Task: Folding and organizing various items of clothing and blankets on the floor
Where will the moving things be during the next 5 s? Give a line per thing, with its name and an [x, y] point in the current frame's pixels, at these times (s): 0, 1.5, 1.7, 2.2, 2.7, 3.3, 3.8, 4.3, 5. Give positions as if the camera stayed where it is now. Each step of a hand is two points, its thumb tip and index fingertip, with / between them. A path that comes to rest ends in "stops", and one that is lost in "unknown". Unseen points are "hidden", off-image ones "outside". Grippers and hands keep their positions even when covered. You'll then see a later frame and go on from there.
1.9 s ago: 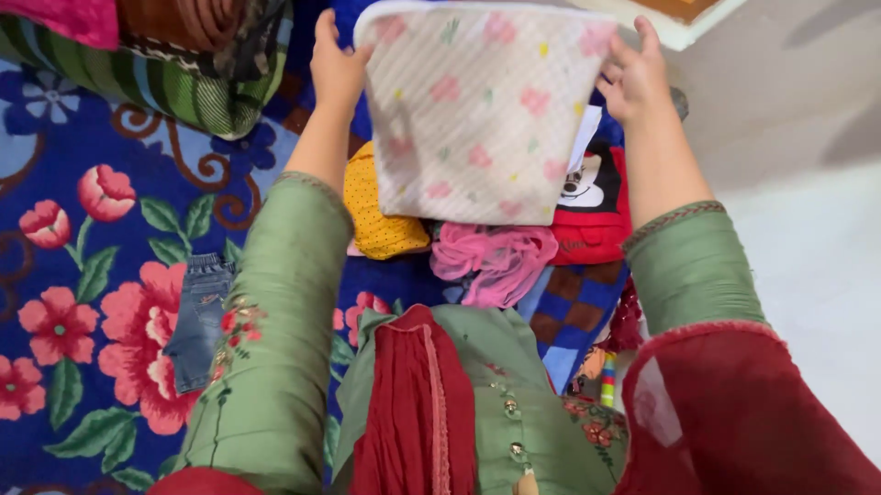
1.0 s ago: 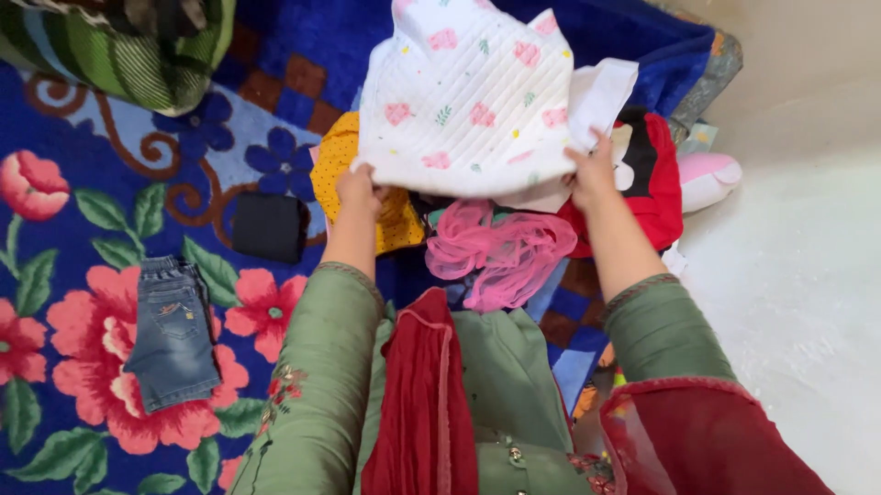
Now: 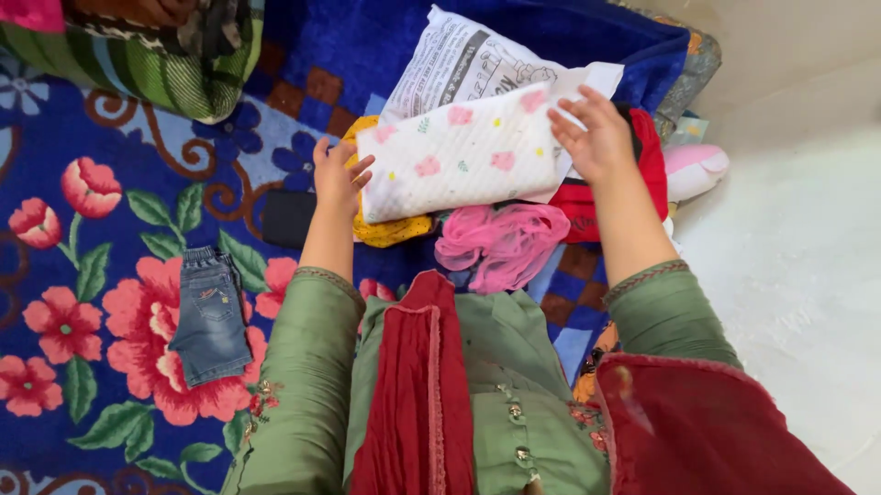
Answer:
white quilted cloth with pink prints: [461, 154] [453, 151] [453, 151] [453, 151] [451, 149] [402, 111] [392, 75] [623, 92] outside
left hand: [347, 147]/[336, 139] [603, 221]/[619, 181] [575, 225]/[587, 188] [450, 233]/[435, 204] [335, 244]/[312, 229] [326, 164]/[323, 129] [397, 67]/[447, 50] outside outside
right hand: [582, 107]/[580, 92] [661, 283]/[669, 277] [632, 252]/[644, 244] [549, 205]/[556, 191] [494, 175]/[500, 175] [431, 116]/[460, 90] [436, 125]/[449, 59] [735, 2]/outside outside

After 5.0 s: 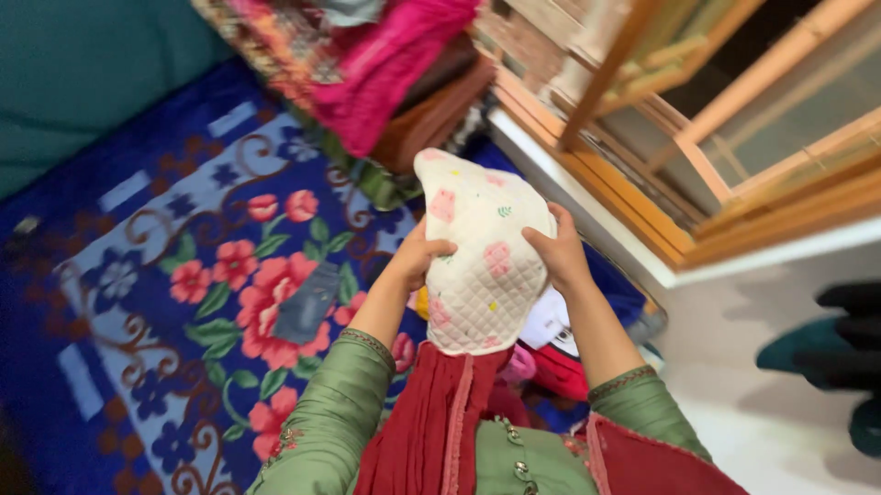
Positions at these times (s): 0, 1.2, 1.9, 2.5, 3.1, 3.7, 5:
white quilted cloth with pink prints: [482, 250] [149, 170] [203, 52] outside outside outside outside
left hand: [453, 250]/[455, 210] [8, 261]/outside [10, 35]/outside outside outside outside [152, 73]/[163, 59]
right hand: [524, 232]/[545, 205] [66, 174]/[75, 167] outside outside outside outside [112, 147]/[115, 158]

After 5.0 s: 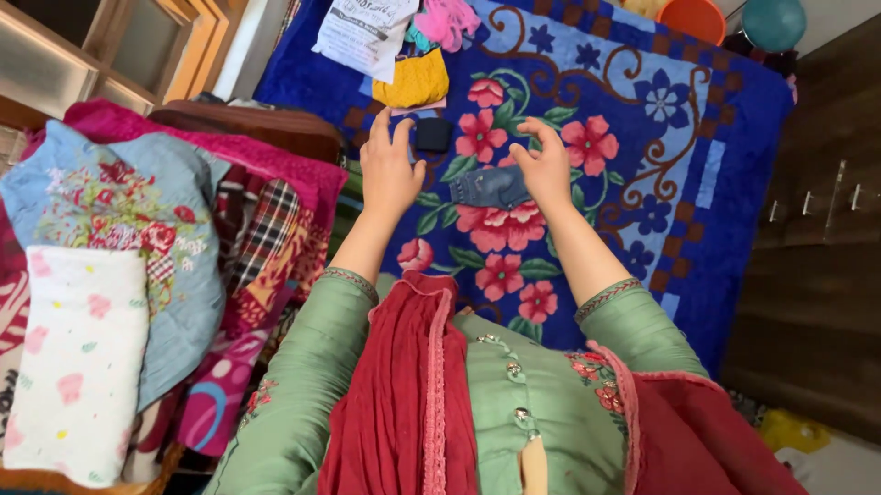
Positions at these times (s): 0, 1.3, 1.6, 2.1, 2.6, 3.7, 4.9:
left hand: [421, 163]/[407, 120] outside outside outside outside outside outside
right hand: [512, 148]/[520, 128] outside outside outside outside outside outside

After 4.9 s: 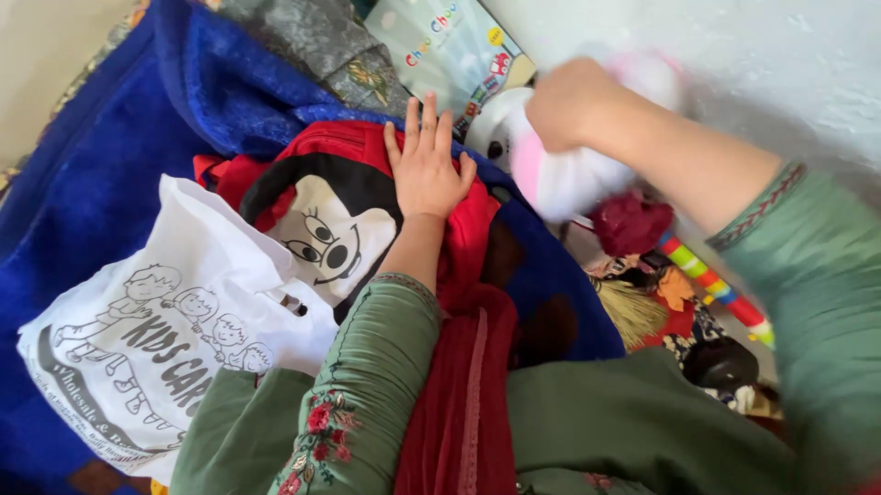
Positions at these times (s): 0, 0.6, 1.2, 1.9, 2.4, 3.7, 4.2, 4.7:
white and black fan heater: [498, 131] [523, 123] [571, 160] [657, 261] [660, 277] stops
Choo Choo cardboard box: [447, 48] [447, 48] [447, 48] [447, 48] [447, 48] [403, 95] [278, 154] [300, 131]
left hand: [462, 155]/[445, 110] [460, 160]/[443, 115] [459, 162]/[446, 124] [458, 158]/[446, 122] [457, 156]/[446, 121] [240, 112]/[258, 106] [114, 253]/[120, 261] outside
right hand: [561, 133]/[557, 126] [468, 144]/[466, 138] [509, 178]/[501, 157] [571, 228]/[590, 220] [487, 146]/[491, 138] [549, 134]/[562, 75] [378, 80]/[384, 72] [358, 30]/[359, 42]

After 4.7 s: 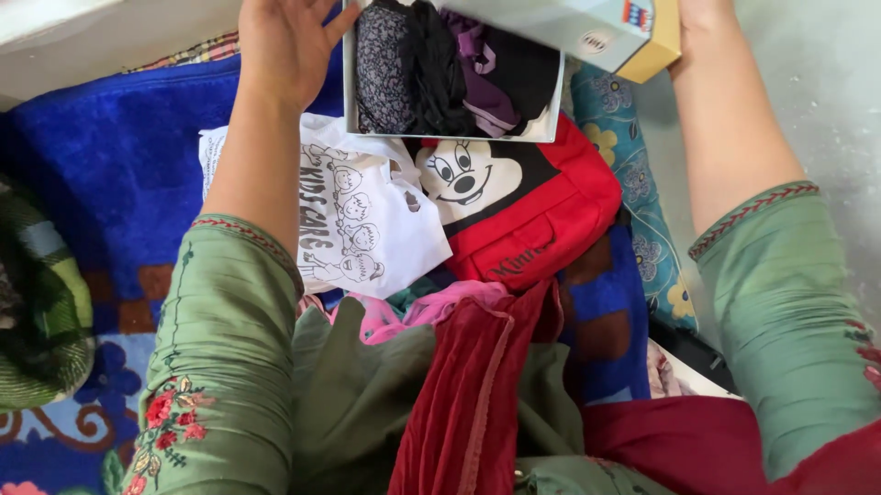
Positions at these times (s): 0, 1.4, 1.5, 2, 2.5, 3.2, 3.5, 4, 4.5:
white and black fan heater: [679, 336] [679, 336] [679, 336] [679, 336] [679, 336] [667, 338] [681, 346] [701, 359] [701, 359]
Choo Choo cardboard box: [496, 55] [536, 51] [561, 77] outside [708, 489] stops
left hand: outside outside [477, 3]/outside [629, 262]/[664, 236] [623, 239]/[661, 213] [596, 224]/[617, 196] [596, 221]/[618, 195] [600, 221]/[621, 195] [606, 225]/[630, 199]
right hand: [580, 2]/[567, 16] [638, 73]/[607, 80] [658, 107]/[630, 112] outside [769, 485]/[796, 478] [582, 310]/[586, 303] [596, 319]/[606, 316] [607, 292]/[613, 291] [621, 284]/[650, 311]

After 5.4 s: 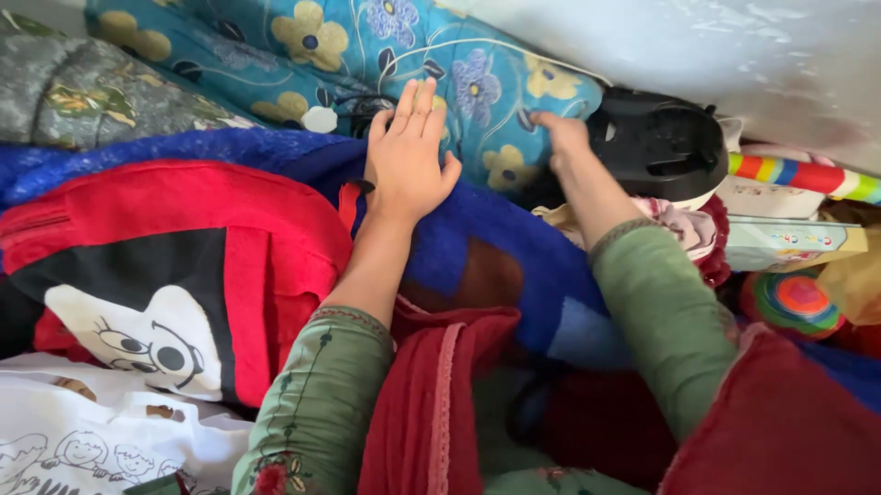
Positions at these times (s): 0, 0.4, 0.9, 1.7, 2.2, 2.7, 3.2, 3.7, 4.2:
blue floral cushion: [372, 71] [386, 55] [391, 74] [358, 76] hidden hidden hidden hidden hidden
left hand: [448, 155]/[441, 104] [468, 150]/[441, 75] [465, 117]/[433, 62] [464, 155]/[404, 130] unknown
right hand: [534, 115]/[539, 114] [458, 149]/[473, 119] [605, 99]/[618, 83] [520, 66]/[533, 55] unknown

